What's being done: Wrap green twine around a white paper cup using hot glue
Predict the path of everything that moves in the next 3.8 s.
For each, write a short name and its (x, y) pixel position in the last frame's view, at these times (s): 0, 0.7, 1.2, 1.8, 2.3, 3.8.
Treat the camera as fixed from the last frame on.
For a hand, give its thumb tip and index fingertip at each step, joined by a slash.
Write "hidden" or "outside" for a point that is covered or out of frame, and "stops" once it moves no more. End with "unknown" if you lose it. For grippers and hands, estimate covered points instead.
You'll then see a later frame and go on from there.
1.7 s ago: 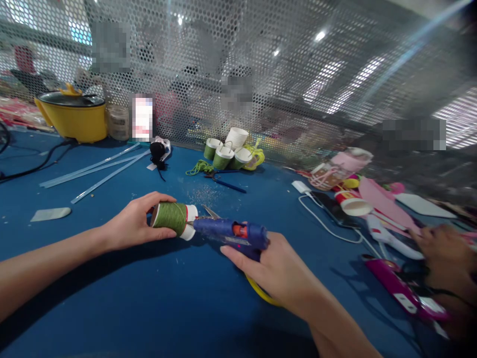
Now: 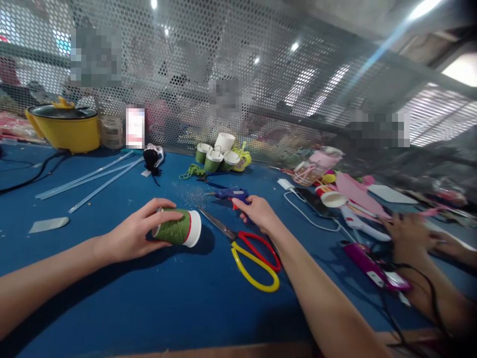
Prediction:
white paper cup wrapped in green twine: (178, 227) (184, 239) (185, 243) (183, 240) (183, 240) (186, 250)
left hand: (168, 236)/(182, 216) (166, 240)/(189, 238) (169, 245)/(190, 244) (174, 256)/(182, 217) (176, 256)/(184, 217) (177, 268)/(188, 229)
right hand: (233, 198)/(239, 208) (189, 227)/(188, 231) (189, 232)/(190, 240) (196, 215)/(193, 219) (200, 213)/(203, 219) (198, 217)/(196, 219)

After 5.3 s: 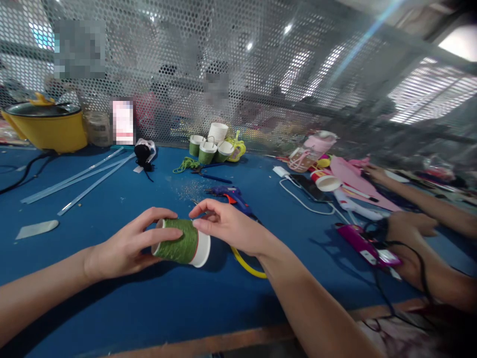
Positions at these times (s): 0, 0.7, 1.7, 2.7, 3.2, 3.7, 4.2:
white paper cup wrapped in green twine: (183, 243) (181, 232) (178, 232) (177, 229) stops
blue hot glue gun: (232, 196) (232, 196) hidden (231, 192) (232, 215) (229, 219) (229, 219)
left hand: (163, 247)/(180, 235) (176, 252)/(181, 212) (173, 242)/(180, 212) (167, 238)/(185, 230) (167, 237)/(182, 227) stops
right hand: (192, 222)/(191, 219) (187, 216)/(190, 212) (203, 195)/(205, 203) (223, 206)/(228, 207) (222, 229)/(239, 240) (221, 234)/(236, 238) (222, 234)/(232, 238)

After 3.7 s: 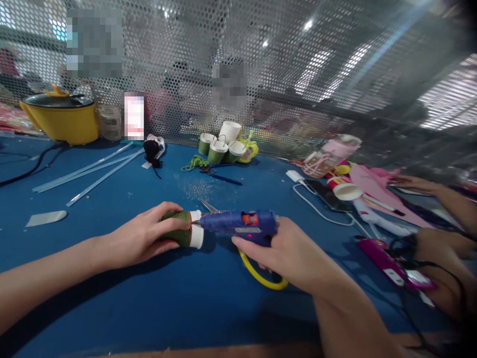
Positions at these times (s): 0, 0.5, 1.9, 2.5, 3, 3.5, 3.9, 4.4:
right hand: (232, 239)/(249, 245) (234, 240)/(244, 244) (229, 231)/(247, 245) (228, 231)/(239, 244) (231, 234)/(242, 245) (231, 231)/(239, 243) stops

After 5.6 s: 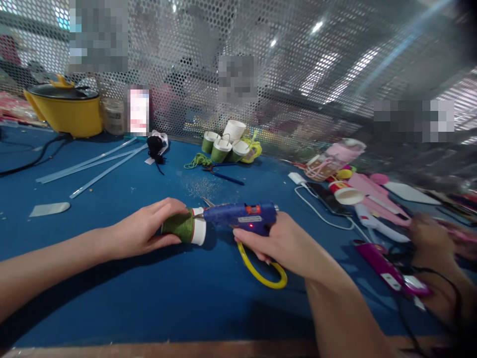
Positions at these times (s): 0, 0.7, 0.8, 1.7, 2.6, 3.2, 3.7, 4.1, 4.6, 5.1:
left hand: (180, 237)/(189, 216) (180, 238)/(188, 216) (179, 238)/(188, 217) (180, 238)/(189, 217) (180, 238)/(188, 216) (180, 238)/(189, 216) (180, 239)/(189, 216) (179, 239)/(188, 216) (179, 236)/(188, 213) (179, 223)/(181, 208)
right hand: (231, 230)/(242, 243) (234, 230)/(257, 246) (234, 231)/(257, 247) (234, 234)/(253, 247) (234, 227)/(249, 246) (234, 231)/(247, 244) (233, 228)/(245, 242) (233, 229)/(248, 246) (233, 235)/(243, 246) (233, 239)/(248, 251)

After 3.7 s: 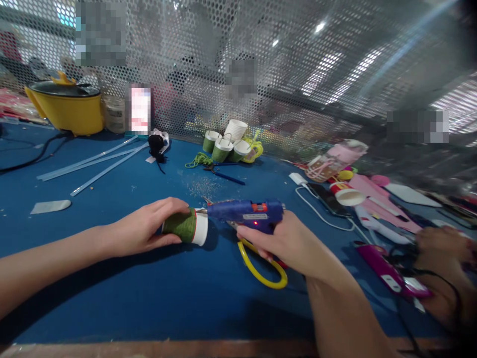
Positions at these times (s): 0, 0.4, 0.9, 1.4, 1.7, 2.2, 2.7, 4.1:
white paper cup wrapped in green twine: (186, 226) (186, 226) (185, 224) (183, 222) (183, 224) (181, 218) (168, 189) (164, 187)
blue hot glue gun: (250, 214) (250, 214) (246, 220) (247, 221) (244, 212) (243, 198) (249, 188) hidden
loose bundle of green twine: (200, 160) (200, 160) (200, 160) (200, 160) (200, 160) (200, 160) (200, 160) (198, 141)
left hand: (181, 237)/(190, 215) (180, 237)/(189, 214) (180, 234)/(189, 212) (180, 222)/(181, 206) (180, 222)/(183, 206) (177, 203)/(181, 199) (170, 192)/(172, 190) (145, 152)/(146, 143)
right hand: (234, 227)/(246, 241) (234, 228)/(249, 245) (234, 234)/(244, 245) (234, 238)/(249, 250) (233, 226)/(238, 235) (232, 209)/(240, 221) (250, 188)/(255, 203) (193, 139)/(194, 138)

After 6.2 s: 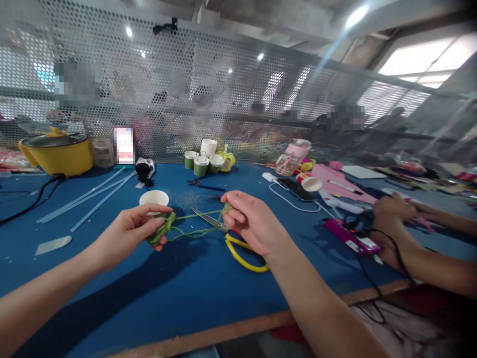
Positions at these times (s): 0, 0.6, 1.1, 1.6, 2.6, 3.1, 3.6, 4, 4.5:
loose bundle of green twine: (183, 227) (173, 232) (186, 229) (187, 240) (198, 200) (200, 201) (178, 235) (166, 265) (175, 262)
left hand: (169, 220)/(171, 215) (156, 227)/(155, 221) (152, 209)/(156, 206) (181, 240)/(181, 235) (117, 179)/(113, 186) (102, 190)/(108, 185) (141, 206)/(142, 213) (167, 227)/(171, 226) (141, 293)/(144, 296)
right hand: (225, 194)/(224, 201) (204, 216)/(209, 225) (195, 224)/(198, 228) (185, 223)/(189, 230) (250, 171)/(251, 177) (270, 162)/(264, 174) (205, 207)/(204, 210) (179, 226)/(184, 238) (181, 244)/(187, 243)

